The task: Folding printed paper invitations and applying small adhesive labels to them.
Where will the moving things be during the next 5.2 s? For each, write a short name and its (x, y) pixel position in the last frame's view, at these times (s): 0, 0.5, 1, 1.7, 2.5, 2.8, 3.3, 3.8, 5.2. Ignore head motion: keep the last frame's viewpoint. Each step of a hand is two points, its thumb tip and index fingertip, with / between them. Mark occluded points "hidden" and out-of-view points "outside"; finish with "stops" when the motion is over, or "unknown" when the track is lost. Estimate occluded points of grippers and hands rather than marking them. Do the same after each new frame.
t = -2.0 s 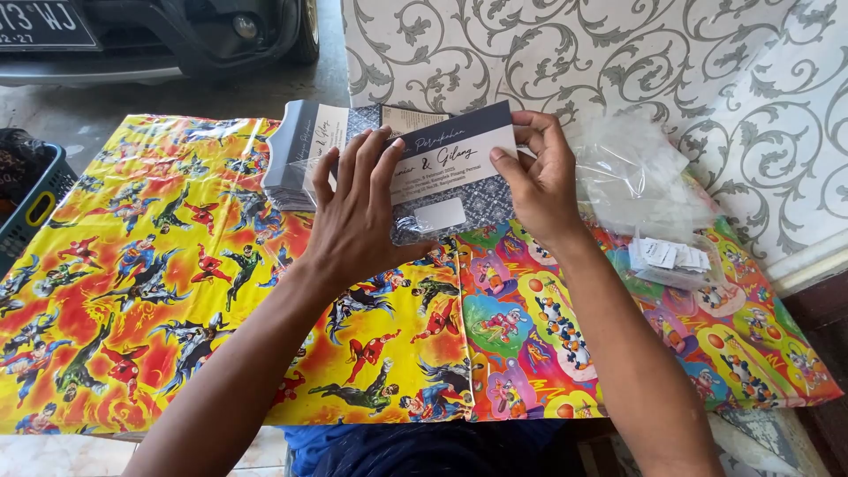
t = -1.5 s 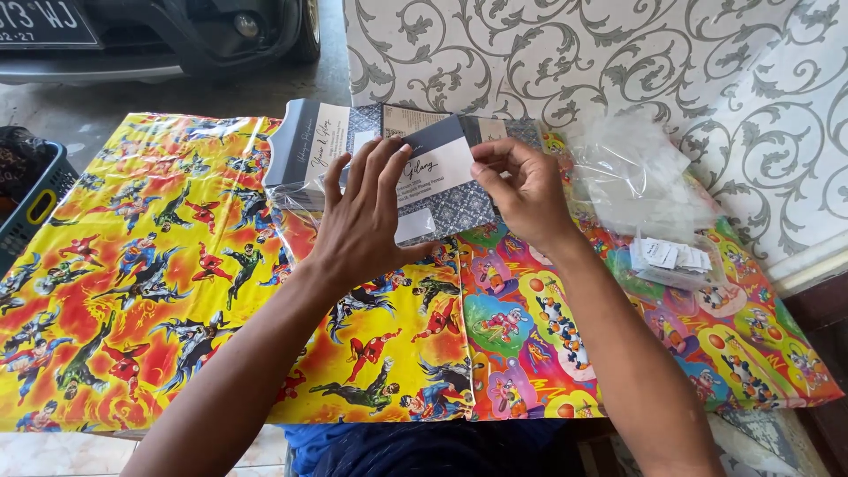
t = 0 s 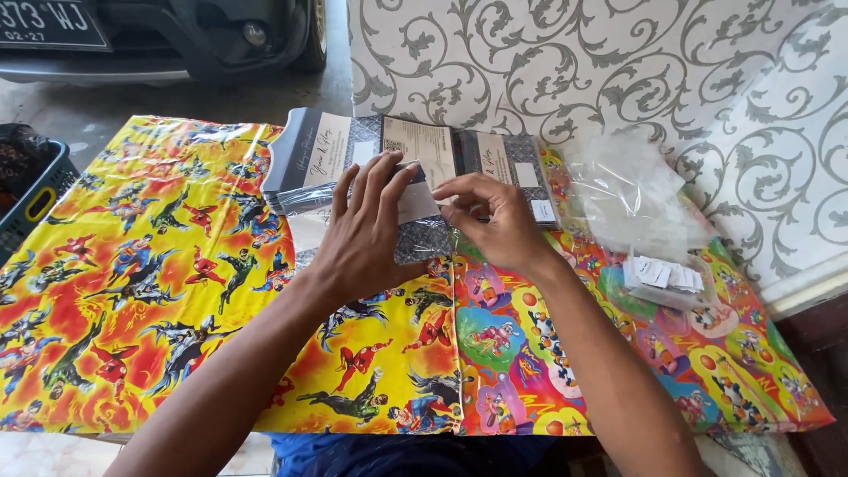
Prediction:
navy and cream folded invitation: (404, 216) (370, 240) (364, 247) (363, 247) (361, 248) (359, 249) (363, 251) (367, 247) (412, 313)
clear plastic sleeve: (371, 228) (357, 246) (350, 253) (351, 253) (348, 254) (346, 256) (349, 257) (356, 256) (412, 308)
small white name label: hidden hidden hidden (650, 271) (630, 183) (475, 200) (425, 211) (412, 238) (447, 276)
left hand: (427, 265)/(416, 166) (411, 203)/(372, 157) (397, 189)/(376, 182) (400, 193)/(377, 181) (392, 188)/(356, 176) (386, 184)/(364, 197) (382, 183)/(368, 191) (381, 180)/(369, 189) (392, 237)/(398, 219)
right hand: (444, 210)/(429, 191) (438, 224)/(419, 198) (519, 209)/(514, 200) (636, 265)/(666, 269) (639, 180)/(645, 177) (491, 205)/(487, 201) (438, 220)/(442, 200) (425, 226)/(427, 226) (445, 233)/(441, 233)

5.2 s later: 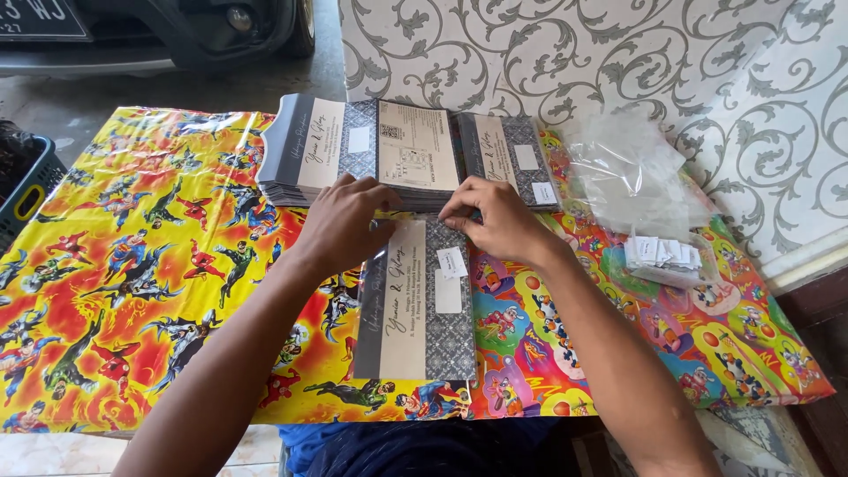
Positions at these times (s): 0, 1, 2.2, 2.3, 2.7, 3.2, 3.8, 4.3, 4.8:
navy and cream folded invitation: (416, 299) (428, 301) (420, 299) (420, 299) (421, 299) (424, 301) (428, 311) stops
clear plastic sleeve: (416, 294) (428, 297) (420, 296) (420, 296) (421, 296) (424, 300) (428, 311) stops
left hand: (394, 223)/(399, 204) (367, 228)/(381, 224) (374, 227)/(385, 221) (377, 228)/(388, 220) (382, 228)/(399, 223) (381, 239)/(394, 241) (371, 252)/(383, 253) (364, 275)/(386, 263) (364, 263)/(386, 233)
right hand: (447, 217)/(444, 217) (449, 224)/(441, 224) (449, 225)/(438, 225) (449, 225)/(438, 224) (449, 225)/(434, 227) (454, 228)/(441, 237) (460, 233)/(447, 244) (463, 235)/(455, 245) (460, 234)/(448, 224)

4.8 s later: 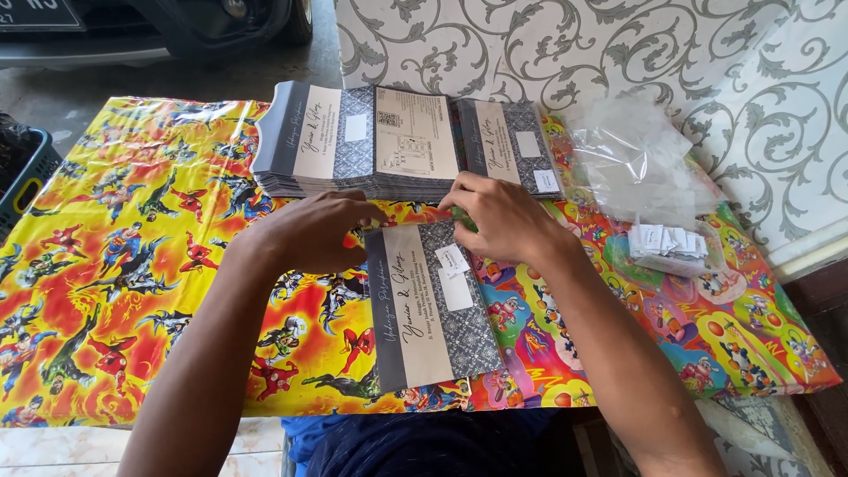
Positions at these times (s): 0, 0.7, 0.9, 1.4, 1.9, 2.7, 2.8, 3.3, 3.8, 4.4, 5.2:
navy and cream folded invitation: (431, 303) (429, 302) (428, 302) (440, 304) (480, 300) stops
clear plastic sleeve: (431, 303) (429, 302) (428, 302) (440, 304) (480, 300) stops
small white name label: (452, 260) (451, 260) (451, 261) (457, 259) (466, 254) (481, 245) (481, 245) (479, 247) (480, 246) (482, 245) hidden
left hand: (362, 254)/(384, 224) (380, 250)/(396, 239) (380, 250)/(396, 244) (377, 261)/(388, 256) (400, 279)/(414, 269) (402, 276)/(412, 266) (404, 275)/(412, 267) (393, 273)/(399, 266) stops
right hand: (459, 223)/(448, 213) (454, 225)/(445, 229) (455, 232)/(447, 237) (462, 242)/(463, 232) (419, 238)/(447, 240) (463, 217)/(496, 228) (462, 216)/(495, 230) (445, 213)/(479, 231) (403, 248)/(441, 255) (463, 216)/(493, 232) (415, 238)/(449, 253)

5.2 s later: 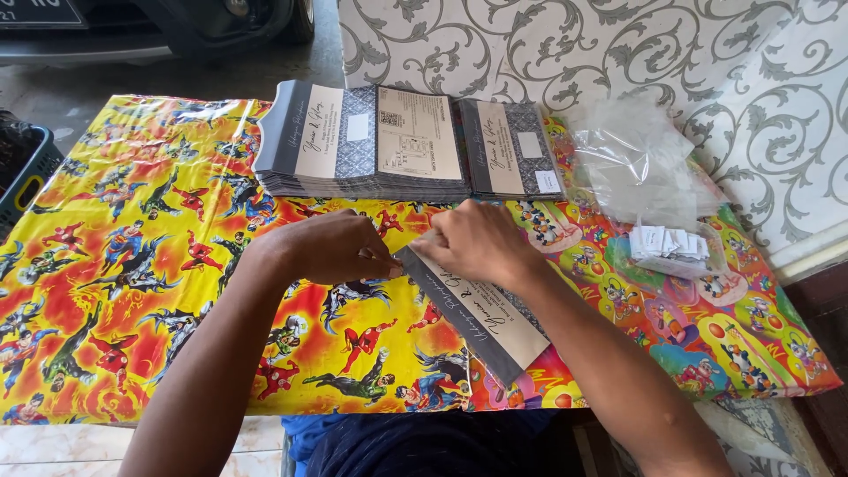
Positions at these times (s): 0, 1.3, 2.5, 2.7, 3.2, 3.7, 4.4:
navy and cream folded invitation: (482, 295) (482, 294) (482, 294) (482, 294) (484, 294) (483, 179) (426, 157)
clear plastic sleeve: (482, 295) (482, 294) (482, 294) (482, 294) (484, 294) (483, 179) (426, 157)
small white name label: hidden hidden (480, 246) (481, 247) (480, 244) (464, 241) hidden
left hand: (399, 275)/(399, 270) (397, 275)/(400, 268) (393, 272)/(401, 265) (393, 271)/(401, 265) (393, 268)/(402, 264) (433, 210)/(412, 163) (375, 140)/(365, 128)
right hand: (417, 238)/(450, 253) (451, 216)/(483, 239) (457, 212)/(495, 233) (464, 213)/(498, 227) (452, 203)/(481, 224) (547, 100)/(544, 118) (483, 164)/(488, 141)

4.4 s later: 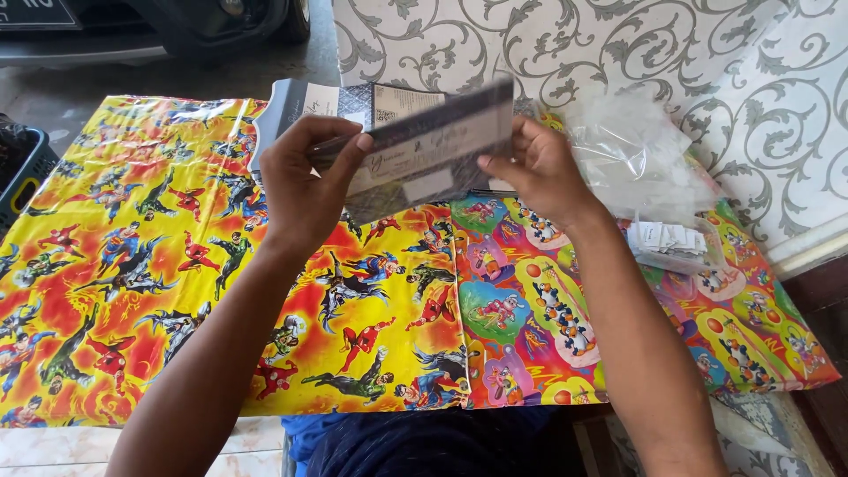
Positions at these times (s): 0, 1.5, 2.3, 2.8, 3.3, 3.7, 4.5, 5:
navy and cream folded invitation: (421, 155) (434, 167) (439, 160) (439, 163) (440, 156) (436, 166) (444, 147) (437, 158)
clear plastic sleeve: (421, 155) (434, 167) (439, 160) (439, 163) (440, 156) (436, 166) (444, 147) (437, 158)
left hand: (370, 138)/(360, 126) (376, 153)/(378, 151) (357, 127)/(345, 129) (368, 138)/(351, 126) (363, 147)/(350, 126) (370, 165)/(350, 130) (373, 153)/(340, 115) (372, 164)/(338, 97)
right hand: (479, 161)/(484, 138) (491, 162)/(489, 154) (508, 129)/(491, 142) (496, 150)/(484, 153) (499, 147)/(487, 152) (493, 158)/(483, 158) (501, 142)/(493, 137) (490, 165)/(483, 146)

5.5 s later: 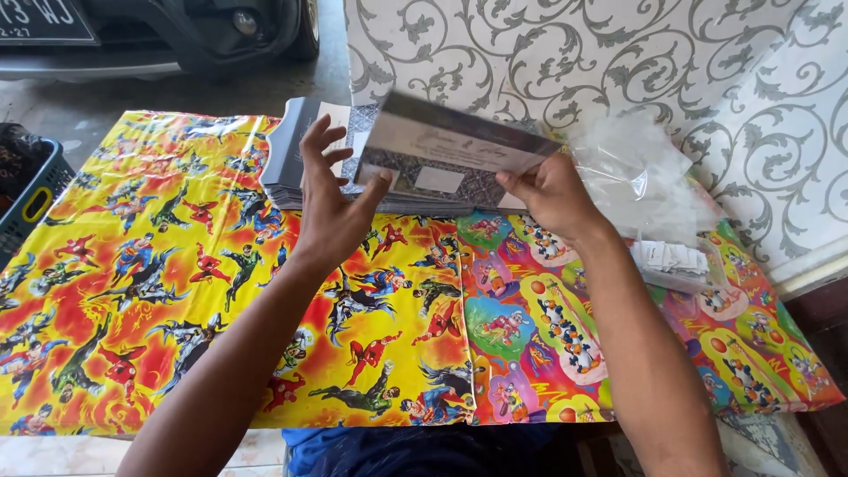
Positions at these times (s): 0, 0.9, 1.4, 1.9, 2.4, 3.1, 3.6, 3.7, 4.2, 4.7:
navy and cream folded invitation: (448, 156) (448, 172) (446, 165) (460, 139) (431, 167) (420, 161) (496, 95) (514, 101) (513, 157) (509, 161)
clear plastic sleeve: (448, 156) (448, 172) (446, 165) (460, 139) (431, 167) (420, 161) (496, 95) (514, 101) (513, 157) (509, 161)
small white name label: (378, 176) (379, 193) (413, 219) (456, 208) (457, 219) (455, 220) (527, 172) (544, 170) (550, 186) (547, 187)
left hand: (386, 178)/(330, 119) (353, 150)/(338, 126) (395, 178)/(393, 168) (395, 188)/(384, 168) (402, 192)/(388, 163) (398, 184)/(390, 161) (396, 190)/(388, 161) (397, 192)/(390, 162) (391, 189)/(387, 161) (389, 196)/(389, 169)
right hand: (495, 172)/(487, 155) (492, 186)/(485, 176) (507, 158)/(512, 145) (497, 159)/(498, 166) (474, 185)/(474, 192) (467, 201)/(467, 200) (535, 150)/(527, 141) (555, 147)/(546, 139) (559, 161)/(559, 151) (512, 178)/(535, 162)

